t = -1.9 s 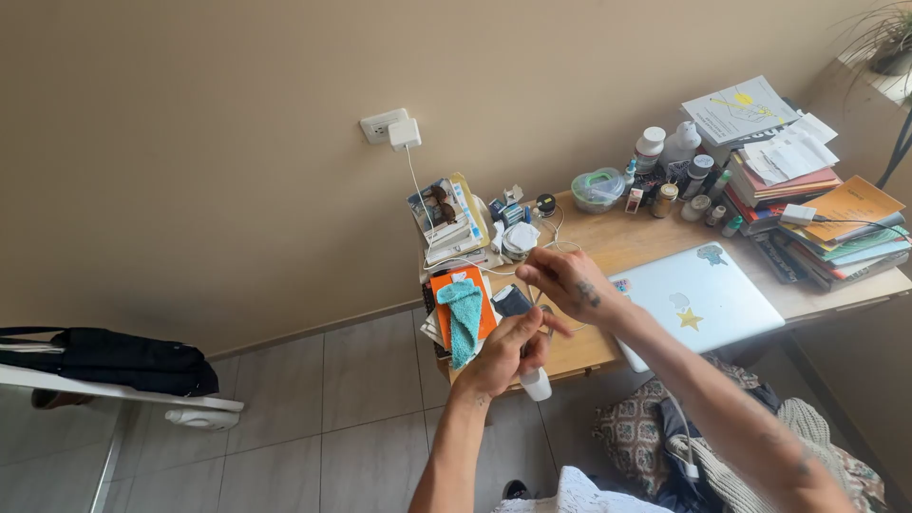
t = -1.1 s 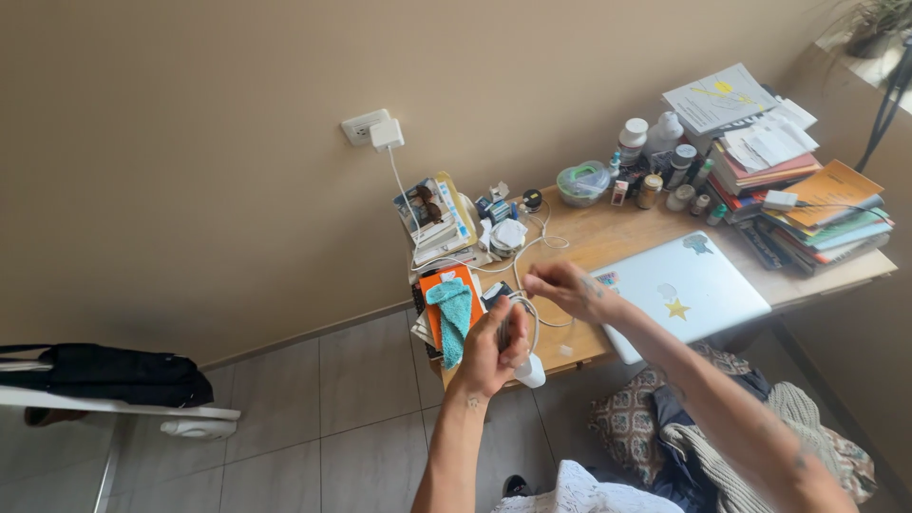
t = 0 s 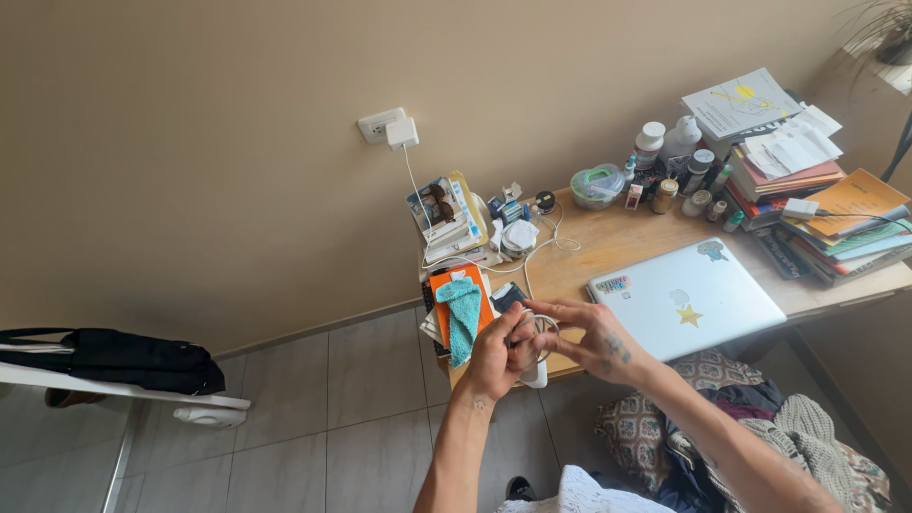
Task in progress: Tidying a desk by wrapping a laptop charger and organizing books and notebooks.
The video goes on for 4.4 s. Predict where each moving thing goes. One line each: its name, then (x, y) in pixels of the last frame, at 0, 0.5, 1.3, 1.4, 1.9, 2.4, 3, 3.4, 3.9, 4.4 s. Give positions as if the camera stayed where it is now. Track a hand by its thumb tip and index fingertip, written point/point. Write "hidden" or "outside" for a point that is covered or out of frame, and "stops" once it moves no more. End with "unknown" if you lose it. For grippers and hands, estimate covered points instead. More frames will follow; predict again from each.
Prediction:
small white charger with coiled cable: (537, 363) (535, 356) (550, 350) (549, 355) (557, 356) (554, 348) (567, 374) (574, 374) (617, 430) outside
left hand: (510, 302)/(510, 337) (531, 303)/(522, 336) (547, 307)/(543, 330) (542, 306)/(529, 331) (536, 298)/(531, 327) (566, 305)/(557, 323) (544, 311)/(534, 331) (551, 331)/(573, 356) (590, 398)/(593, 411) (637, 377)/(637, 346)
right hand: (536, 344)/(523, 303) (562, 318)/(538, 302) (591, 318)/(554, 320) (595, 325)/(554, 322) (560, 327)/(552, 310) (563, 330)/(550, 327) (566, 395)/(568, 354) (585, 367)/(567, 351) (628, 417)/(610, 420) outside/(676, 507)

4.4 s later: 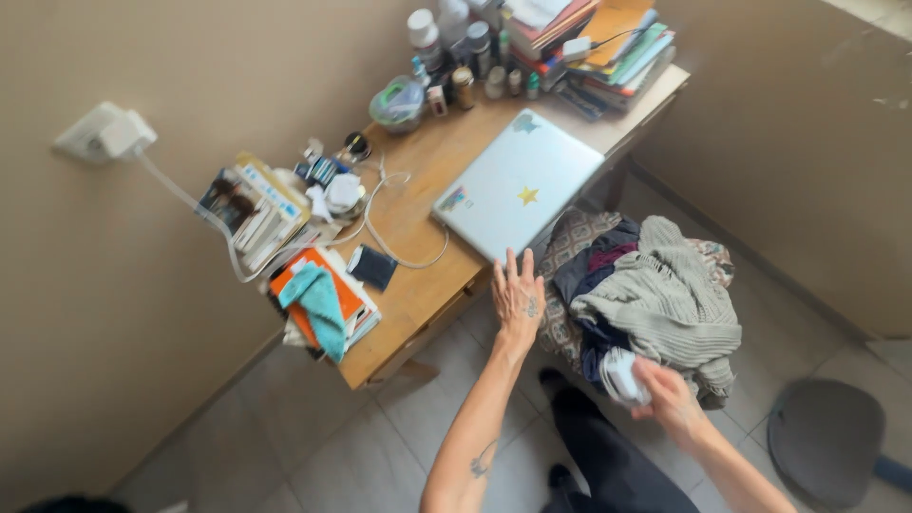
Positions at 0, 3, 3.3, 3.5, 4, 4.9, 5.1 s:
right hand: (640, 364)/(619, 371) (539, 286)/(533, 272) (521, 375)/(514, 355) (517, 406)/(516, 391) (477, 327)/(488, 326) (485, 227)/(503, 234) (480, 224)/(491, 237)

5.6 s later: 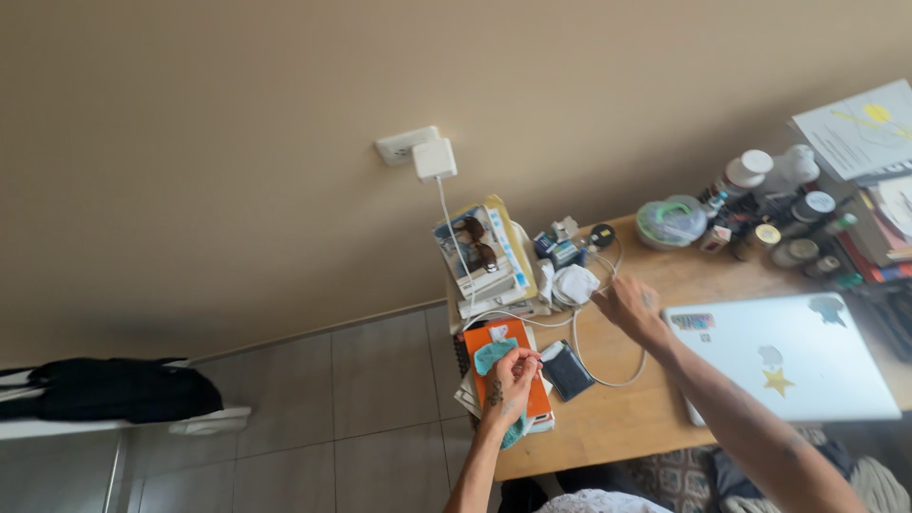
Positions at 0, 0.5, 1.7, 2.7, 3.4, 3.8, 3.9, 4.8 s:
white square laptop charger with cable: (433, 158) (416, 166) (557, 343) (562, 365) (568, 365) (570, 369) (571, 372) (562, 352)
left hand: (535, 358)/(540, 361) (469, 388)/(475, 389) (541, 339)/(530, 324) (543, 348)/(536, 341) (556, 345)/(548, 325) (558, 348)/(554, 327) (558, 349)/(556, 328) (556, 337)/(532, 312)
right hand: (591, 297)/(607, 292) (402, 186)/(446, 153) (540, 364)/(559, 298) (560, 404)/(581, 336) (579, 393)/(588, 318) (592, 399)/(590, 324) (596, 402)/(594, 329) (587, 401)/(598, 388)

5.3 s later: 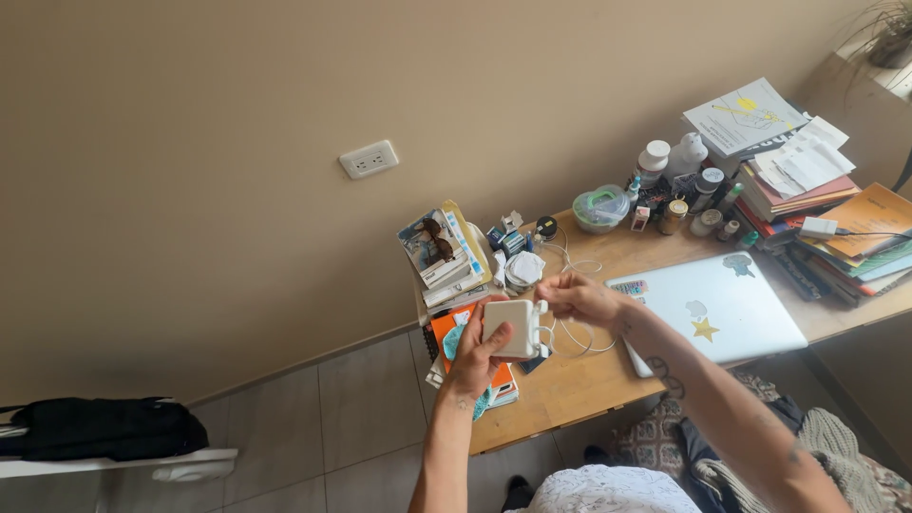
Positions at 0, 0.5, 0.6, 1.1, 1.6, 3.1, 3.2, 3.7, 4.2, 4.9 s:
white square laptop charger with cable: (510, 328) (469, 286) (479, 289) (471, 295) (470, 299) (432, 306) (403, 322) outside outside outside
left hand: (509, 323)/(508, 301) (472, 281)/(452, 269) (484, 285)/(462, 265) (467, 290)/(462, 274) (489, 302)/(454, 278) (472, 296)/(414, 296) (437, 312)/(378, 314) outside outside outside
right hand: (541, 288)/(539, 304) (524, 307)/(523, 302) (523, 297)/(524, 293) (522, 301)/(522, 310) (509, 318)/(510, 313) (511, 393)/(512, 371) (508, 386)/(508, 383) (477, 307)/(498, 322) (536, 259)/(542, 269) outside

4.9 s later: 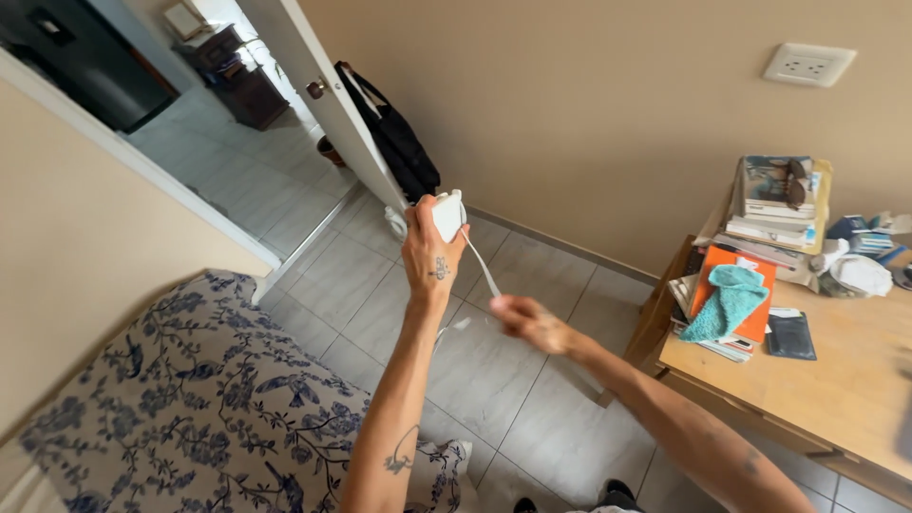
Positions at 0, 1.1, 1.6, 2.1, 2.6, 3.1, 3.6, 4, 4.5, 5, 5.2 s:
white square laptop charger with cable: (446, 217) (363, 204) (491, 230) (512, 282) (506, 267) (524, 285) (503, 268) (526, 296) (510, 268) (529, 300) (530, 303)
left hand: (464, 225)/(429, 198) (396, 211)/(345, 195) (512, 245)/(474, 208) (526, 304)/(513, 256) (521, 263)/(488, 244) (538, 290)/(523, 261) (519, 264)/(487, 247) (538, 302)/(524, 271) (530, 263)/(496, 248) (543, 305)/(525, 276) (542, 310)/(530, 282)
right hand: (519, 316)/(499, 315) (669, 420)/(672, 409) (518, 252)/(515, 255) (546, 252)/(555, 275) (556, 296)/(557, 291) (566, 255)/(562, 267) (548, 303)/(555, 297) (566, 263)/(567, 280) (554, 313)/(569, 314) (558, 281)/(564, 293) (567, 270)/(570, 287)

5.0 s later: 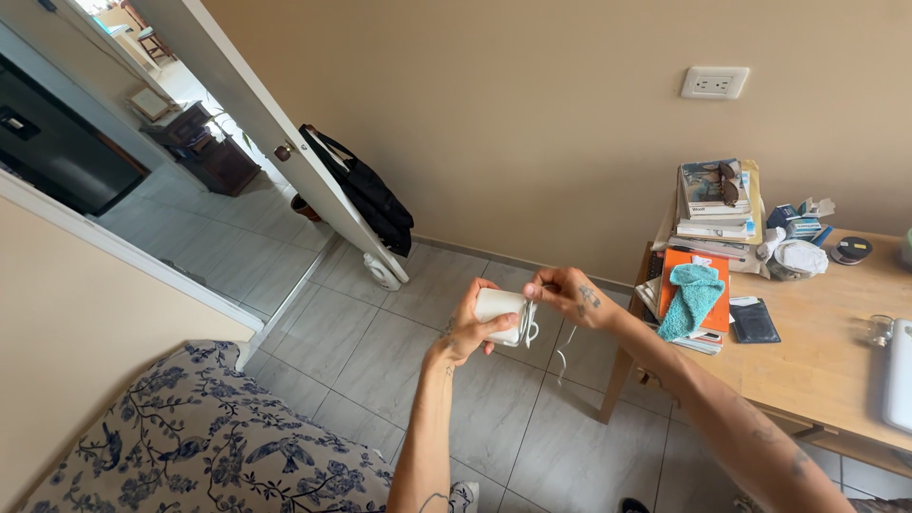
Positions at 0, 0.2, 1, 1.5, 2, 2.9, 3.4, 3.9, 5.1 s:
white square laptop charger with cable: (502, 313) (503, 317) (507, 318) (480, 291) (503, 318) (497, 313) (498, 314) stops
left hand: (514, 316)/(495, 292) (513, 321)/(500, 297) (520, 316)/(494, 297) (483, 288)/(473, 282) (515, 315)/(488, 297) (509, 308)/(478, 295) (503, 314)/(493, 294) (515, 309)/(484, 299) (524, 325)/(490, 301)
right hand: (525, 292)/(534, 303) (533, 281)/(539, 297) (527, 312)/(537, 307) (542, 322)/(546, 328) (524, 305)/(533, 303) (525, 324)/(535, 313) (539, 307)/(538, 318) (531, 331)/(538, 318) (553, 343)/(547, 348)

